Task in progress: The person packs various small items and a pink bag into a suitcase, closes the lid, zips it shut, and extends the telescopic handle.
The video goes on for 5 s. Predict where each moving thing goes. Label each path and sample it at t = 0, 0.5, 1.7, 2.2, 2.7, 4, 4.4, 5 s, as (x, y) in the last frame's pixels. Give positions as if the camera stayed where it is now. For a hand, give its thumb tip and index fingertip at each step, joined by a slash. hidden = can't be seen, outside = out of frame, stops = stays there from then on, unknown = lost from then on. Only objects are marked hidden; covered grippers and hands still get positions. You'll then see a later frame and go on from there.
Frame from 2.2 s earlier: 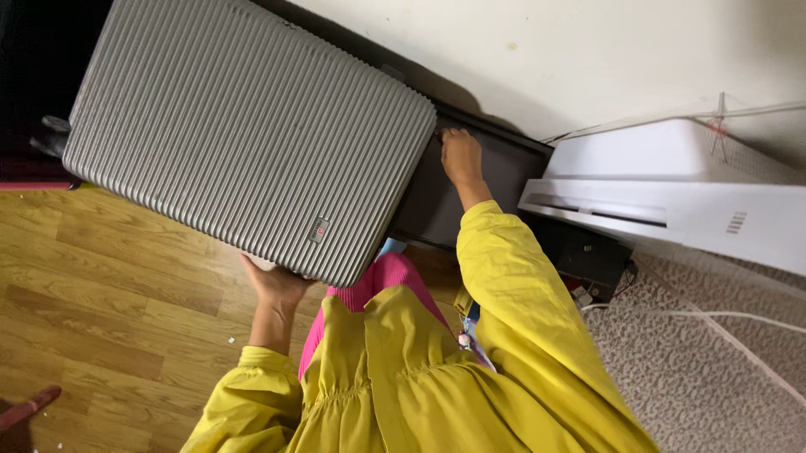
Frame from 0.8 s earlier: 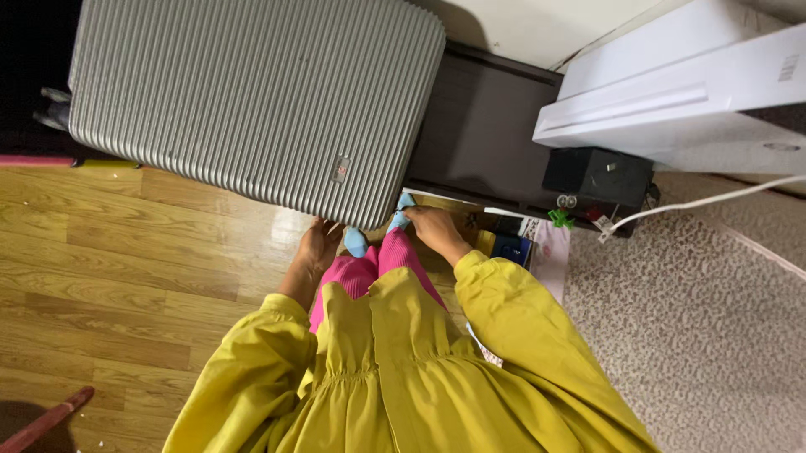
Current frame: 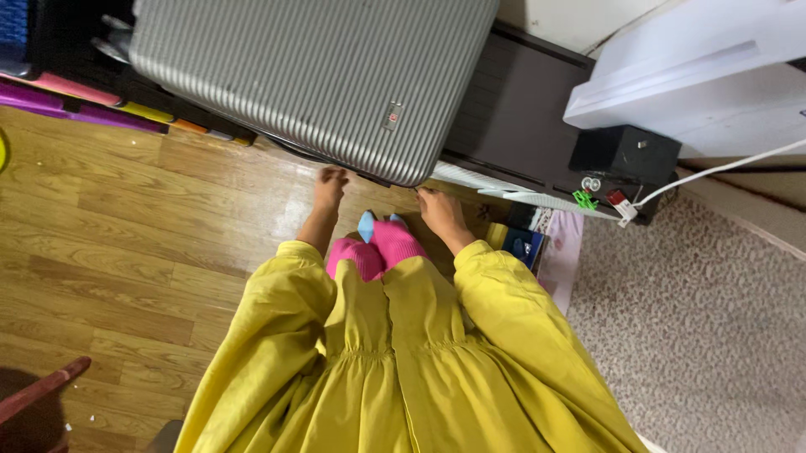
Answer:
gray ribbed hard-shell suitcase: (315, 57) (321, 40) (336, 20) (351, 26) (359, 21) outside outside outside
left hand: (340, 168)/(340, 167) (311, 126)/(307, 137) (300, 116)/(303, 113) (290, 108)/(283, 105) (307, 109)/(296, 94) outside outside outside
right hand: (420, 198)/(419, 194) (419, 183)/(417, 179) (300, 127)/(304, 125) (375, 146)/(384, 153) (431, 148)/(420, 163) (494, 73)/(507, 74) (514, 74)/(528, 86) outside

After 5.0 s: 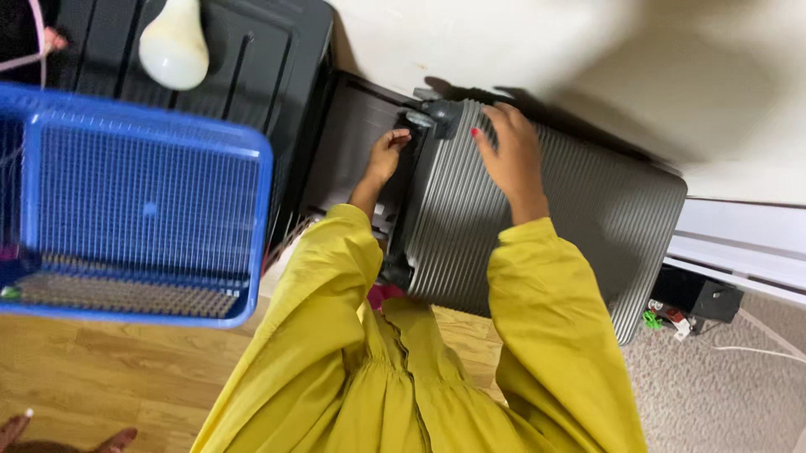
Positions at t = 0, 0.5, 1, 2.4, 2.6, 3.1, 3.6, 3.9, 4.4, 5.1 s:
gray ribbed hard-shell suitcase: (535, 224) (544, 223) (542, 223) (537, 219) (537, 220) (538, 217) (535, 215) (536, 215) (536, 214) (528, 200)
left hand: (402, 140)/(409, 130) (444, 114)/(452, 104) (471, 121)/(480, 116) (484, 122)/(486, 124) (487, 123)/(488, 124) (485, 117)/(482, 121) (473, 99)/(477, 104) (474, 106)/(482, 111) (461, 85)/(462, 100) (404, 121)/(412, 125)
right hand: (476, 133)/(488, 107) (460, 114)/(480, 91) (457, 120)/(485, 93) (492, 101)/(497, 103) (493, 103)/(497, 103) (491, 100)/(495, 101) (498, 98)/(498, 99) (498, 98)/(499, 98) (502, 100)/(502, 100) (485, 85)/(493, 82)

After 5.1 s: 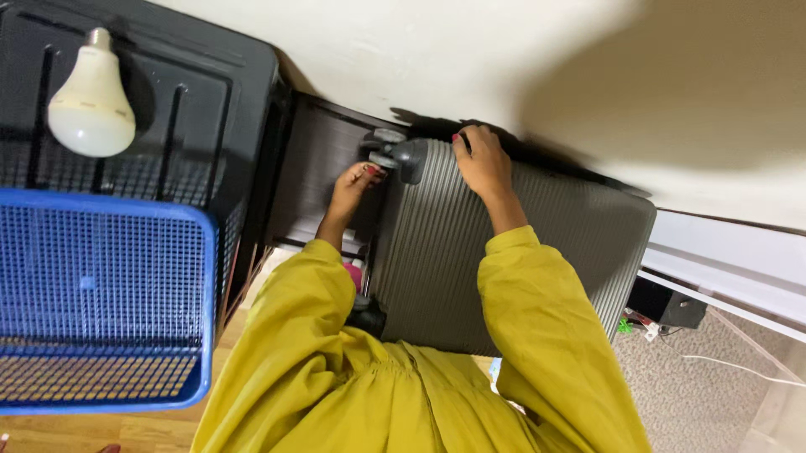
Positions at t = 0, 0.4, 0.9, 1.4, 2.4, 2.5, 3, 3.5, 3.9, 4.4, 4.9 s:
gray ribbed hard-shell suitcase: (506, 254) (502, 253) (495, 280) (490, 294) (488, 306) (492, 307) (495, 300) (480, 303) (476, 309) (473, 297) (473, 287)
left hand: (369, 168)/(379, 170) (358, 190)/(360, 187) (335, 281)/(337, 276) (318, 303)/(328, 290) (345, 371)/(347, 359) (355, 370)/(356, 359) (370, 348)/(372, 339) (406, 368)/(414, 359) (446, 380)/(453, 369) (427, 361)/(431, 349) (460, 350)/(460, 344)
right hand: (453, 141)/(462, 134) (382, 202)/(422, 150) (378, 223)/(417, 172) (373, 391)/(365, 340) (381, 389)/(363, 346) (382, 388)/(365, 343) (478, 409)/(488, 364) (472, 400)/(475, 371) (472, 405)/(474, 379) (549, 393)/(563, 381) (566, 398)/(583, 385)

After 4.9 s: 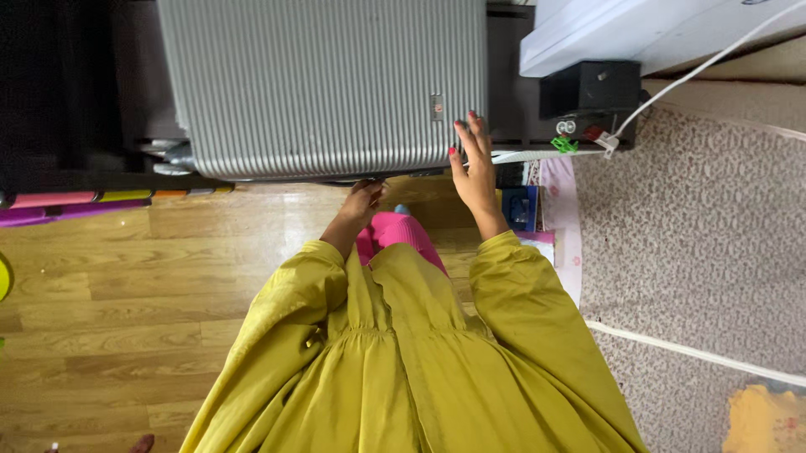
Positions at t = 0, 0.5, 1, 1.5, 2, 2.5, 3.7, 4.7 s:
gray ribbed hard-shell suitcase: (330, 73) (323, 63) (343, 68) (344, 80) (337, 101) (343, 159) (268, 195) (163, 196)
left hand: (380, 183)/(379, 178) (345, 174)/(354, 172) (282, 160)/(231, 189) (253, 138)/(189, 175) (233, 172)/(211, 181) (185, 238)/(209, 198) (327, 259)/(322, 254) (202, 248)/(198, 280)
right hand: (454, 152)/(457, 123) (487, 101)/(482, 98) (475, 89)/(464, 103) (478, 91)/(465, 98) (485, 155)/(477, 157) (444, 243)/(431, 232) (407, 212)/(395, 199) (213, 239)/(247, 251)

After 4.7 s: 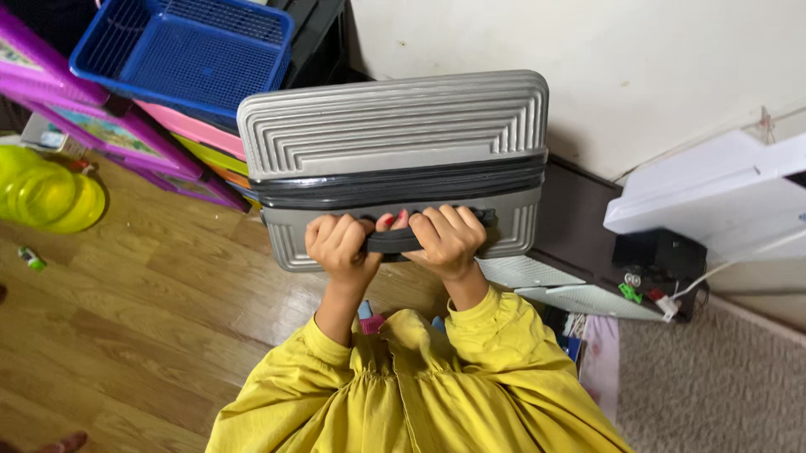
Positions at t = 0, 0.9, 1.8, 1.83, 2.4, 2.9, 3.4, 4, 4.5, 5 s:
gray ribbed hard-shell suitcase: (397, 170) (383, 312) (379, 426) (380, 424) (378, 378) (382, 370) (380, 368) (383, 365) (390, 364) (383, 362)
left hand: (388, 215)/(371, 234) (373, 344)/(357, 359) (368, 448)/(362, 446) (368, 446)/(364, 443) (356, 408)/(364, 396) (364, 395)/(372, 385) (309, 397)/(313, 384) (308, 368)/(312, 362) (321, 372)/(322, 373) (307, 370)/(309, 369)
right hand: (409, 210)/(423, 230) (396, 332)/(413, 353) (383, 447)/(393, 448) (382, 447)/(393, 445) (378, 416)/(383, 400) (387, 406)/(387, 391) (388, 400)/(392, 387) (391, 388)/(394, 380) (394, 382)/(397, 375) (387, 383)/(389, 372)

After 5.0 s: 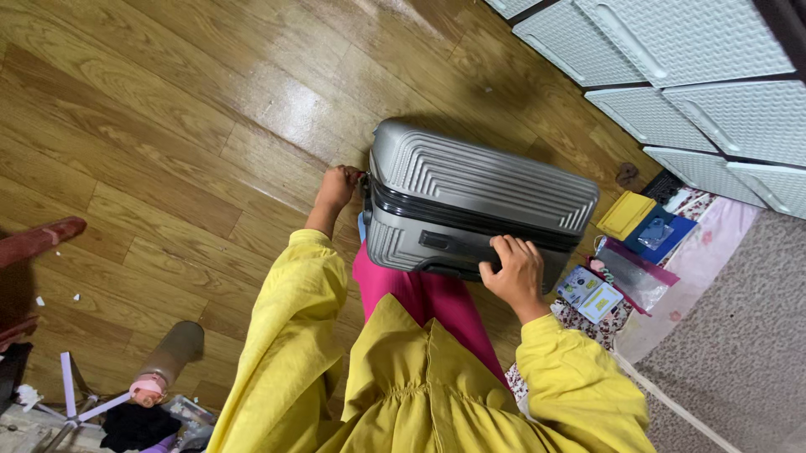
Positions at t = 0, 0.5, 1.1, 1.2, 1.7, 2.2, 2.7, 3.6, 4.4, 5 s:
gray ribbed hard-shell suitcase: (476, 205) (470, 211) (458, 214) (459, 212) (456, 219) (455, 239) (460, 204) (456, 197) (465, 197) (468, 190)
left hand: (356, 172)/(359, 172) (350, 178)/(351, 176) (340, 182)/(342, 184) (338, 182)/(341, 181) (348, 195)/(353, 195) (397, 217)/(393, 218) (452, 205)/(453, 205) (398, 224)/(431, 200) (419, 218)/(444, 196) (423, 216)/(449, 193)
right hand: (485, 259)/(493, 244) (467, 267)/(473, 226) (454, 254)/(454, 217) (455, 254)/(455, 217) (454, 261)/(454, 226) (451, 276)/(464, 235) (516, 234)/(557, 207) (449, 262)/(447, 253) (448, 266)/(463, 252) (458, 235)/(451, 232)

